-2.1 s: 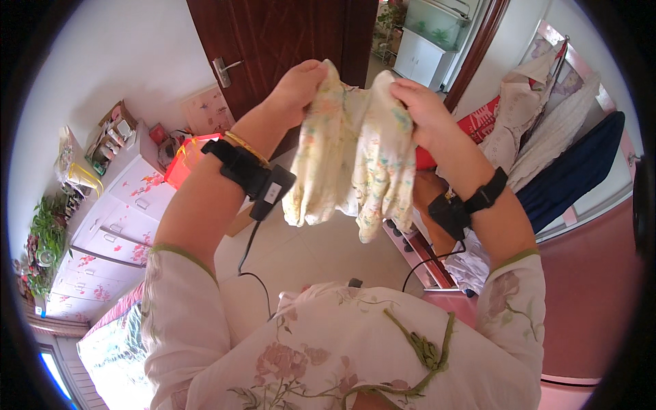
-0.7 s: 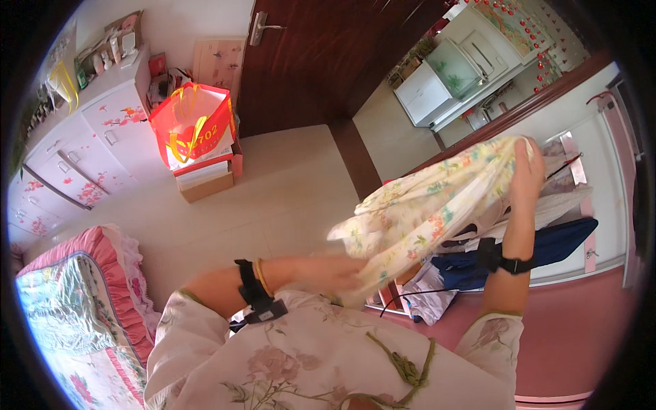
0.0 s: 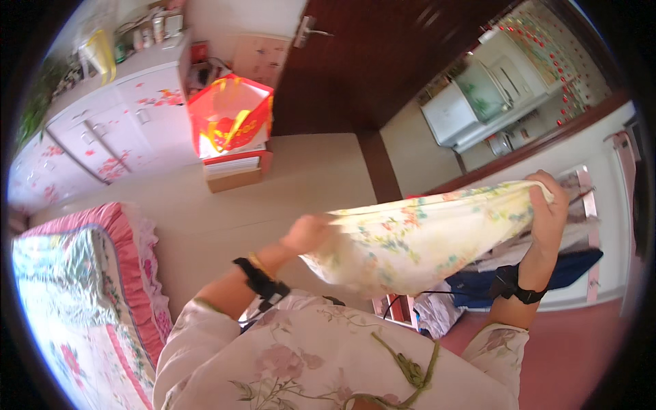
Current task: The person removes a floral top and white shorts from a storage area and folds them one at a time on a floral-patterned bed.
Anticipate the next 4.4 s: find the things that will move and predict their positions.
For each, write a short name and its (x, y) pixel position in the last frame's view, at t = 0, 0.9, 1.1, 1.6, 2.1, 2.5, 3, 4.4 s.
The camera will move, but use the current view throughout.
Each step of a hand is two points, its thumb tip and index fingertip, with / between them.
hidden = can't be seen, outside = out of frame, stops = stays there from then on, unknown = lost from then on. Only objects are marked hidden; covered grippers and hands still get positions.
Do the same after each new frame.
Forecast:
yellow floral top: (420, 238) (101, 337) (83, 351) hidden (58, 288) (74, 284) (75, 274) (80, 274)
left hand: (334, 233)/(335, 227) (134, 392)/(134, 389) (125, 407)/(122, 404) unknown
right hand: (528, 188)/(525, 182) (51, 224)/(57, 212) (27, 242)/(30, 229) unknown

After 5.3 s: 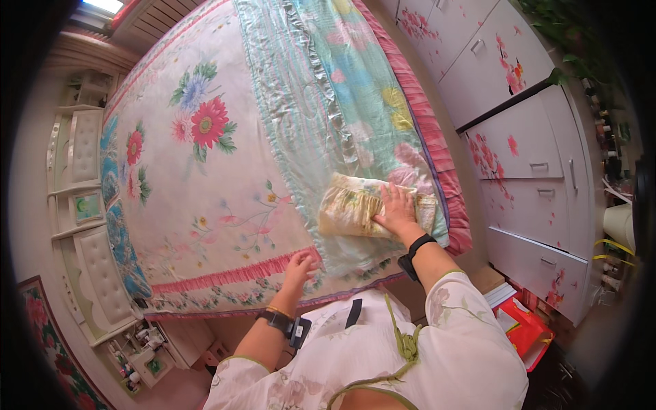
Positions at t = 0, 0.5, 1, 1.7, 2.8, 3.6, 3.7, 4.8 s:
yellow floral top: (367, 208) (357, 231) (403, 331) (516, 374) (528, 369) (539, 383) (530, 395) outside
left hand: (311, 258)/(310, 253) (313, 290)/(315, 283) (376, 322)/(400, 312) (522, 369)/(523, 366) (537, 350)/(530, 353) (556, 361)/(553, 356) (539, 381)/(542, 372) outside
right hand: (377, 218)/(387, 185) (368, 246)/(380, 231) (420, 356)/(440, 332) (488, 398)/(485, 386) (530, 392)/(533, 375) (530, 394)/(534, 384) (521, 403)/(523, 396) outside

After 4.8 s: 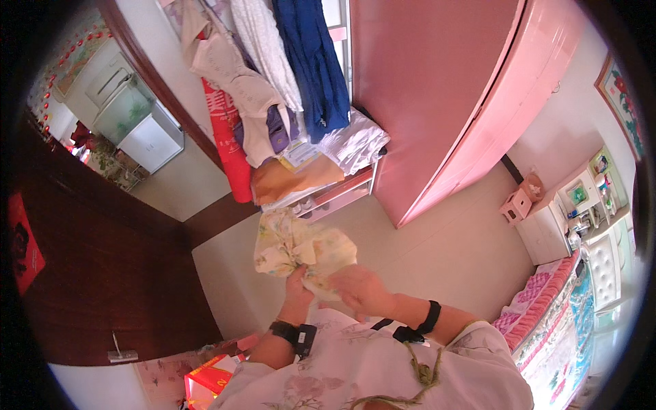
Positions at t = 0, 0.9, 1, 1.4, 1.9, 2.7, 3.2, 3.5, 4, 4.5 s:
yellow floral top: (302, 251) (282, 221) (279, 225) (289, 222) (287, 239) hidden hidden hidden hidden hidden
white shorts: (352, 143) (353, 141) (351, 143) (347, 147) (337, 145) (265, 287) (268, 366) (276, 390) outside outside
left hand: (304, 265)/(310, 256) (277, 217)/(282, 215) (276, 218)/(281, 215) (291, 209)/(292, 209) (294, 229)/(293, 227) (284, 324)/(277, 317) (275, 373)/(265, 364) (275, 394)/(262, 387) outside outside
right hand: (342, 293)/(333, 285) (373, 142)/(385, 136) (367, 141)/(380, 136) (353, 143)/(357, 143) (340, 135)/(337, 133) (292, 252)/(280, 258) (275, 344)/(238, 351) (300, 371)/(272, 397) outside outside

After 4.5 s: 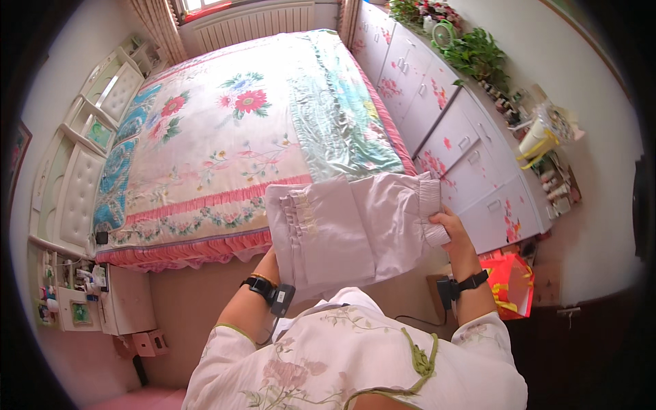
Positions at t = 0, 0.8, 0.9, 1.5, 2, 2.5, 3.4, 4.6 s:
yellow floral top: hidden (233, 182) (231, 166) (248, 140) stops
white shorts: (351, 230) (350, 175) (350, 177) (347, 173) (320, 172) (328, 171) (342, 177) (301, 182)
left hand: (314, 217)/(318, 209) (233, 171)/(233, 170) (229, 157)/(230, 159) (255, 183)/(256, 186) (252, 177)/(252, 172) (277, 168)/(280, 161) (281, 171)/(282, 173) (206, 189)/(209, 185)
right hand: (434, 219)/(427, 202) (350, 195)/(352, 195) (345, 199)/(349, 201) (337, 183)/(347, 183) (276, 200)/(274, 196) (378, 202)/(386, 205) (394, 171)/(397, 176) (334, 219)/(337, 220)

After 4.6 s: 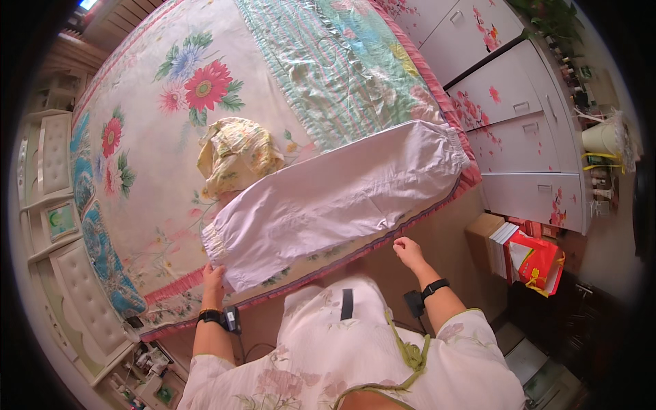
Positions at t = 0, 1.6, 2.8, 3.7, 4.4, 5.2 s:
white shorts: (338, 200) (391, 177) (354, 190) (286, 205) (305, 210) (298, 182)
left hand: (225, 266)/(223, 254) (336, 206)/(321, 202) (336, 218)/(336, 205) (251, 246)/(257, 235) (234, 255)/(239, 249) (227, 279)/(231, 273)
right hand: (394, 245)/(396, 242) (437, 160)/(443, 155) (396, 185)/(392, 170) (333, 229)/(314, 210) (314, 191)/(318, 178) (247, 167)/(248, 164)

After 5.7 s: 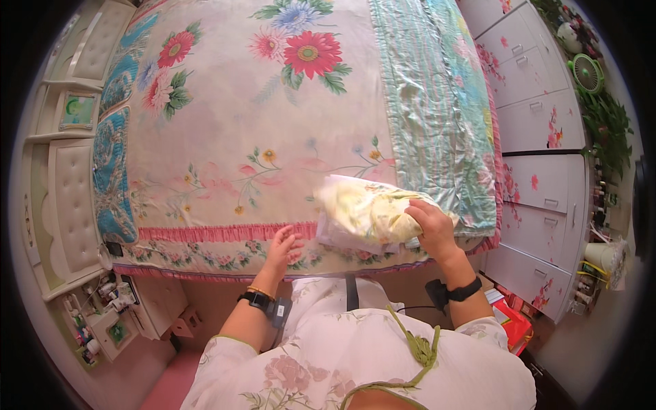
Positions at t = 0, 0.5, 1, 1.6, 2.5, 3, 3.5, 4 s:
yellow floral top: (377, 212) (387, 258) (369, 218) (371, 224) (377, 214) (377, 218) (354, 239) (319, 280)
left hand: (296, 239)/(292, 227) (345, 244)/(354, 241) (328, 227)/(330, 216) (316, 227)/(316, 228) (338, 226)/(336, 212) (353, 246)/(359, 225) (300, 327)/(292, 317) (253, 376)/(248, 372)
right hand: (417, 223)/(409, 212) (415, 270)/(417, 251) (396, 230)/(410, 213) (406, 230)/(404, 230) (390, 227)/(401, 222) (378, 245)/(380, 226) (386, 250)/(387, 239) (249, 302)/(247, 295)

